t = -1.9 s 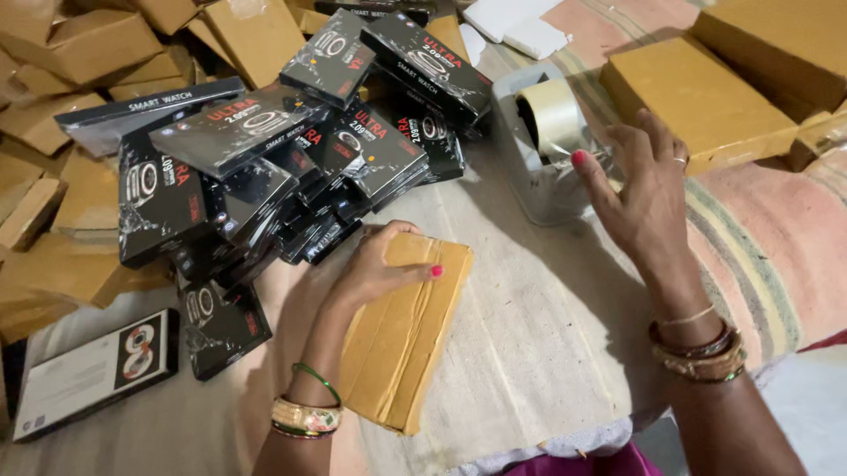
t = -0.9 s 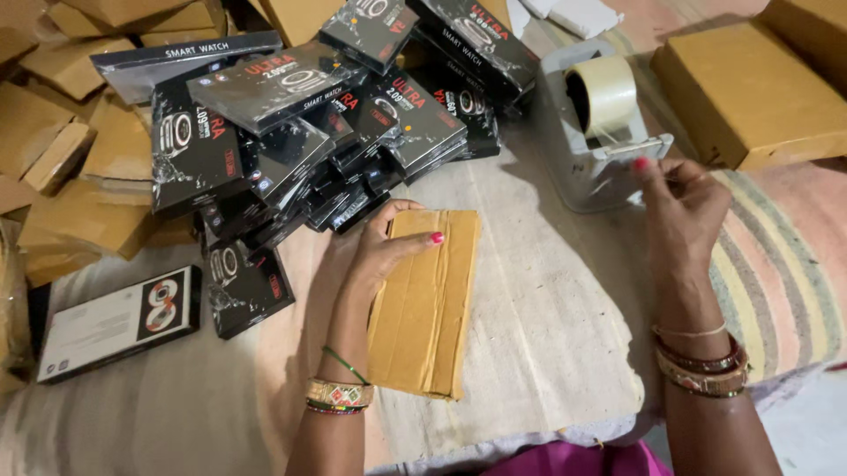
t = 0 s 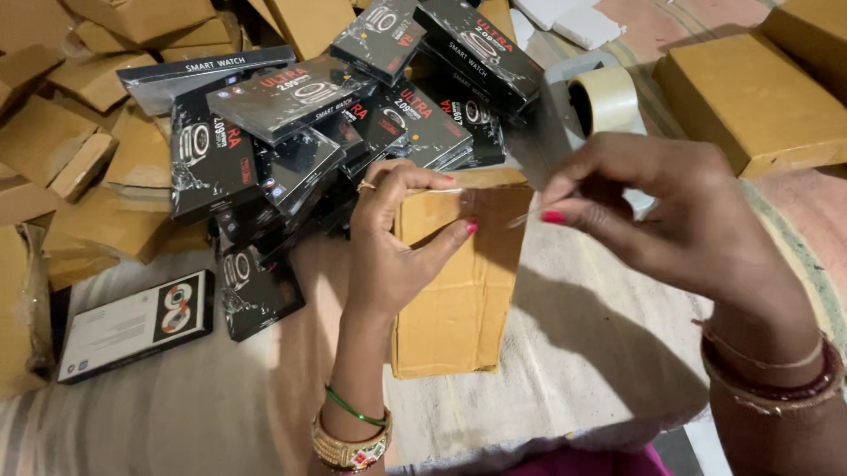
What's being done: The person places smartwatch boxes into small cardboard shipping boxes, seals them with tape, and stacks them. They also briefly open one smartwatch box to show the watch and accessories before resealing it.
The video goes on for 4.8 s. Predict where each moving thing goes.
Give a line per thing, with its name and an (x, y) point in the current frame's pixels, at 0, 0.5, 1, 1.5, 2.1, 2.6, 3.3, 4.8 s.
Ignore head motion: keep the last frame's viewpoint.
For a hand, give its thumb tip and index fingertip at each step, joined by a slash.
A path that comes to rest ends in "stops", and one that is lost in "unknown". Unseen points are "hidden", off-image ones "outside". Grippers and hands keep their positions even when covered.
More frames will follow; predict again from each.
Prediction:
brown cardboard shipping box with a creased seam: (457, 278) (450, 279) (456, 281) (464, 274) (474, 258) (450, 265) (466, 257) (446, 245)
strip of clear tape: (510, 212) (472, 202) (453, 200) (465, 199) hidden hidden hidden hidden
left hand: (468, 224)/(444, 189) (474, 230)/(449, 194) (472, 240)/(430, 163) (469, 303)/(440, 251) (468, 307)/(433, 253) (425, 280)/(377, 239) (401, 276)/(375, 237) (428, 276)/(408, 241)
right hand: (557, 213)/(556, 194) (514, 173)/(521, 140) (460, 217)/(449, 179) (486, 197)/(478, 165) (524, 188)/(514, 175) (483, 231)/(499, 181) (402, 282)/(402, 233) (455, 277)/(445, 231)

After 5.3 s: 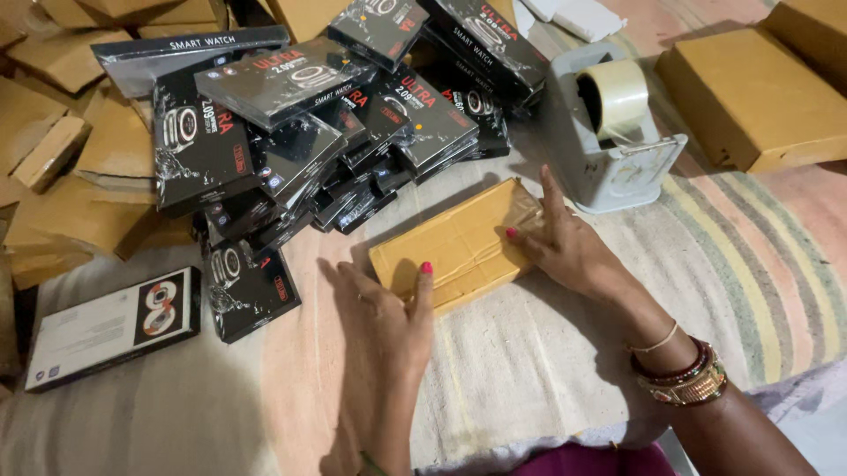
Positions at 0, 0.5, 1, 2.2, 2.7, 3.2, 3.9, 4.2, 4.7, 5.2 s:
brown cardboard shipping box with a creased seam: (458, 246) (470, 234) (454, 241) (739, 52) (739, 52) (739, 52) hidden hidden hidden hidden
black Ultra smartwatch box: (429, 122) (429, 122) (429, 122) (429, 122) (421, 102) (513, 97) (503, 230) (509, 231) (513, 225) (508, 219)
brown cardboard shipping box with an end flap: (74, 218) (74, 218) (74, 218) (74, 218) (74, 218) (74, 218) (74, 218) (74, 218) outside (384, 297)
left hand: (426, 268)/(344, 263) (366, 267)/(357, 232) (439, 266)/(391, 233) (400, 280)/(366, 244) (404, 272)/(387, 250) (410, 273)/(397, 253) (155, 246)/(129, 261) (97, 203)/(111, 231) outside (312, 355)/(310, 344)
right hand: (520, 238)/(553, 175) (576, 182)/(540, 179) (497, 239)/(512, 189) (702, 90)/(780, 29) (402, 161)/(428, 76) (573, 141)/(551, 81) (499, 255)/(463, 194) (498, 243)/(465, 189) (515, 243)/(494, 188) (518, 215)/(518, 182)

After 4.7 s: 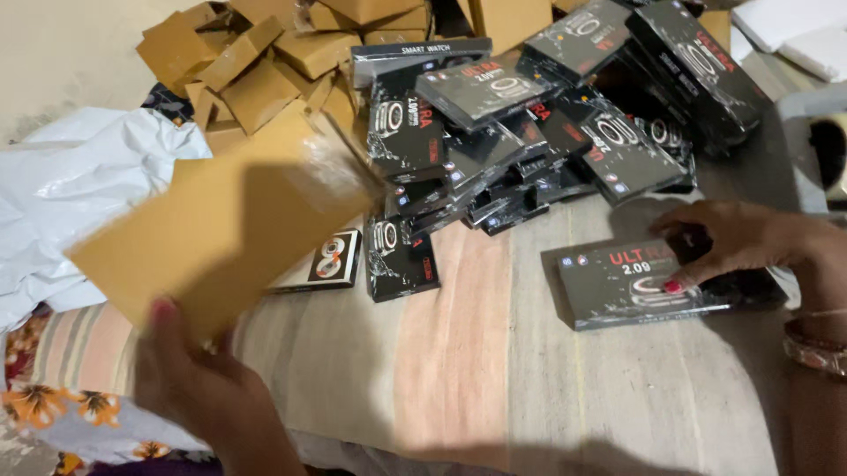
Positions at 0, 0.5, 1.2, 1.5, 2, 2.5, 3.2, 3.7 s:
black Ultra smartwatch box: (666, 279) (669, 271) (764, 215) (763, 210) (732, 251) (704, 253) (669, 271) (625, 277)
brown cardboard shipping box with an end flap: (225, 227) (510, 314) (527, 298) (518, 296) (492, 292) (480, 297) (465, 290) (460, 290)
left hand: (189, 310)/(194, 296) (435, 347)/(433, 336) (616, 305)/(597, 267) (604, 318)/(584, 275) (594, 296)/(566, 260) (610, 299)/(558, 261) (545, 333)/(542, 230) (538, 334)/(547, 222)
right hand: (667, 300)/(652, 234) (680, 272)/(687, 235) (784, 192)/(796, 157) (794, 199)/(803, 165) (756, 226)/(748, 201) (722, 228)/(717, 208) (679, 234)/(672, 219) (608, 232)/(607, 226)

